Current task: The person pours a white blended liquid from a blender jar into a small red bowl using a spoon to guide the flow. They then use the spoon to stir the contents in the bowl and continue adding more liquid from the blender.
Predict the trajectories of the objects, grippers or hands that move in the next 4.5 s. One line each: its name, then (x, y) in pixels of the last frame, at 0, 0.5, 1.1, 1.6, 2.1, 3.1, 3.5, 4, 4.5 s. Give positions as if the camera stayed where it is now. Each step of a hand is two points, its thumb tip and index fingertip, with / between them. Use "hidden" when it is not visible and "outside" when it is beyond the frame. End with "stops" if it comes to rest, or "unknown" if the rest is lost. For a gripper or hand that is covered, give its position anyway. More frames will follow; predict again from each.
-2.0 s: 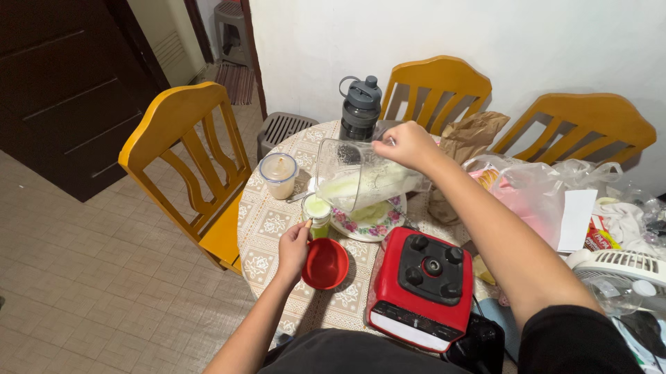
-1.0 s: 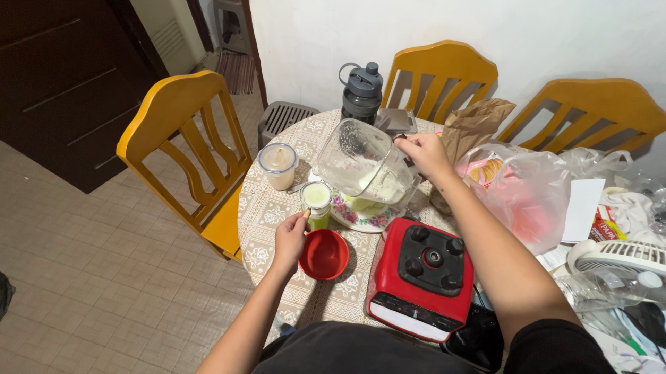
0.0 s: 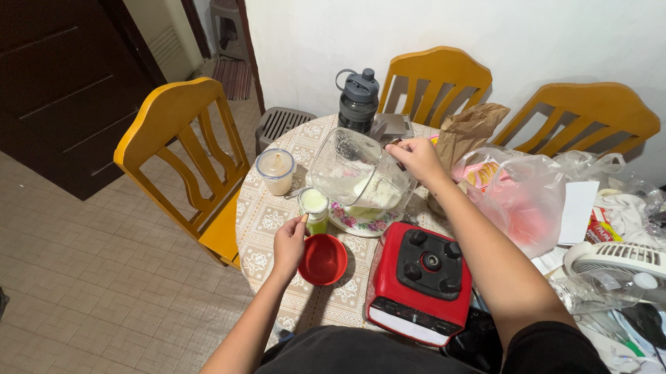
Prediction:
clear blender jar: (361, 175) (360, 175) (359, 177) (361, 175) (362, 174) (360, 172) (360, 172) (363, 171) (355, 154)
right hand: (389, 148)/(399, 163) (385, 149)/(392, 155) (367, 153)/(382, 156) (361, 152)/(376, 154) (362, 152)/(376, 153) (358, 150)/(375, 149) (360, 149)/(376, 150) (377, 142)/(387, 142) (394, 140)/(389, 147)

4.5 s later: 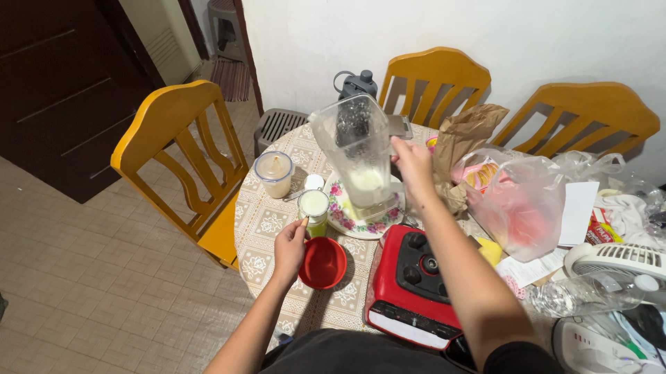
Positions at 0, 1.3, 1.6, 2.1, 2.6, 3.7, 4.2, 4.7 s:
clear blender jar: (356, 154) (366, 176) (365, 177) (366, 178) (366, 177) (366, 177) (365, 174) (352, 203)
small strainer with wooden handle: (313, 204) (315, 205) (315, 205) (316, 205) (315, 197) (316, 200) (318, 209) (320, 248)
left hand: (302, 226)/(308, 221) (305, 227)/(310, 222) (305, 227)/(312, 222) (306, 226)/(311, 222) (303, 220)/(310, 214) (306, 223)/(312, 219) (307, 236)/(312, 229) (311, 269)/(312, 266)
right hand: (395, 139)/(390, 147) (402, 177)/(397, 189) (402, 180)/(396, 191) (402, 180)/(397, 190) (402, 180)/(397, 191) (401, 182)/(397, 193) (403, 182)/(399, 193) (367, 176)/(376, 178)

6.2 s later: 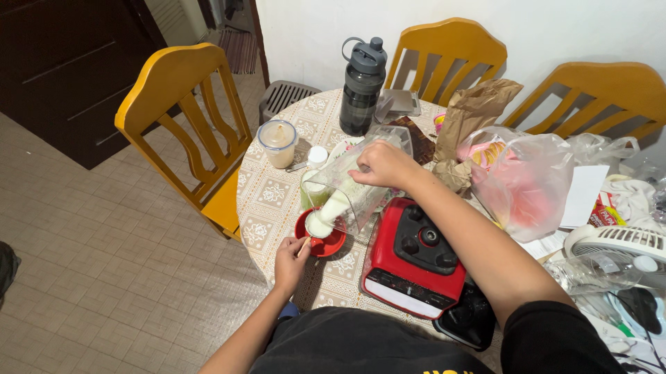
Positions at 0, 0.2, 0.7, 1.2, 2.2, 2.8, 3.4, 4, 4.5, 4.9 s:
clear blender jar: (359, 182) (359, 180) (360, 177) (356, 171) (321, 80) (321, 92) stops
metal spoon: hidden hidden hidden hidden hidden hidden (390, 174) (391, 175) (387, 161) (357, 191)
right hand: (353, 175)/(374, 171) (353, 173)/(375, 169) (355, 169)/(374, 164) (377, 145)/(386, 149) (349, 99)/(341, 110) (342, 114)/(334, 122) (407, 186)/(408, 184) (403, 199)/(403, 191) (406, 163)/(410, 167) (386, 197)/(385, 190)

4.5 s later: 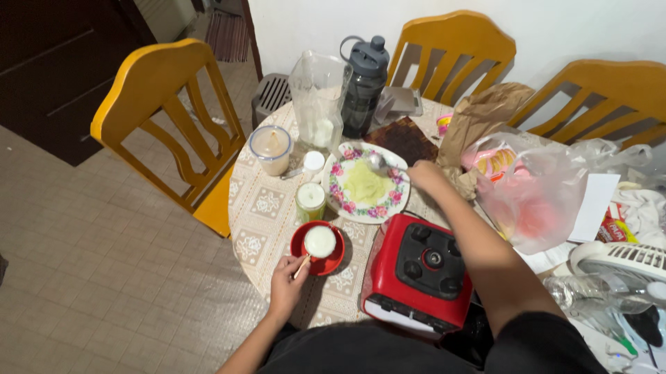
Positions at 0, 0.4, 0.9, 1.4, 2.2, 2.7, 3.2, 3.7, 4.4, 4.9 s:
metal spoon: (388, 166) (356, 209) (337, 237) (341, 247) (337, 239) (341, 250) (338, 238) (338, 240) (342, 243) (338, 237)
right hand: (408, 170)/(412, 173) (387, 217)/(386, 208) (355, 254)/(357, 248) (363, 253)/(363, 249) (355, 256)/(356, 248) (362, 258)/(361, 250) (366, 256)/(361, 246) (355, 259)/(357, 249) (364, 256)/(364, 247) (359, 259)/(358, 243)

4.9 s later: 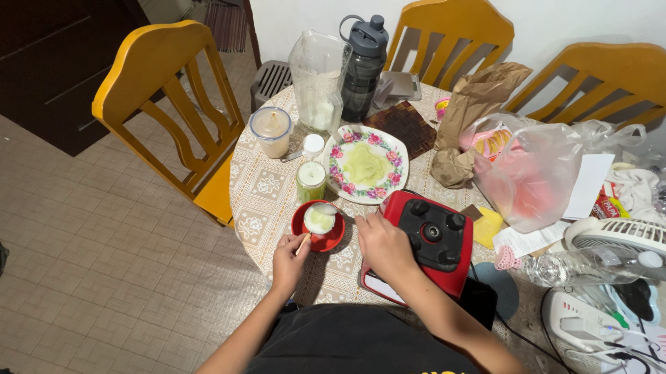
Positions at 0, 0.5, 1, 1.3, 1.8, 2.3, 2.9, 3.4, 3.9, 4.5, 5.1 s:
metal spoon: (339, 213) (339, 230) (341, 216) (339, 212) (340, 219) (341, 221) (339, 208) (341, 217) (341, 222) (342, 208) (341, 215)
right hand: (360, 233)/(359, 218) (358, 239)/(357, 232) (366, 228)/(364, 221) (367, 232)/(363, 221) (357, 236)/(357, 224) (365, 232)/(364, 223) (369, 228)/(366, 218) (357, 234)/(358, 225) (365, 233)/(363, 227) (373, 225)/(370, 215) (357, 233)/(358, 224)

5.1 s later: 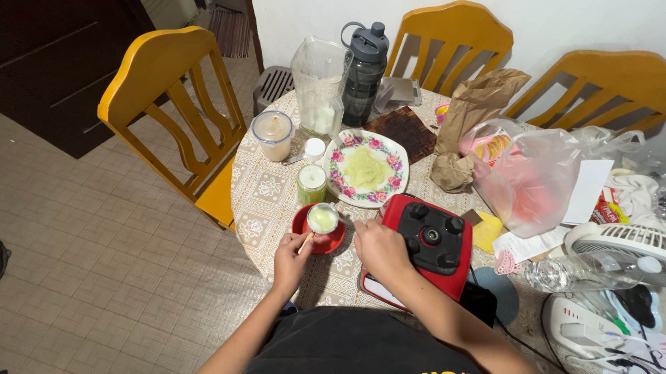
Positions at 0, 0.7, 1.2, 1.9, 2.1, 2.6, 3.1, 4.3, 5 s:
right hand: (358, 236)/(359, 227) (369, 228)/(368, 221) (368, 233)/(363, 218) (360, 236)/(359, 231) (369, 232)/(366, 227) (371, 230)/(366, 215) (361, 234)/(359, 227) (362, 231)/(359, 225) (357, 235)/(353, 221)

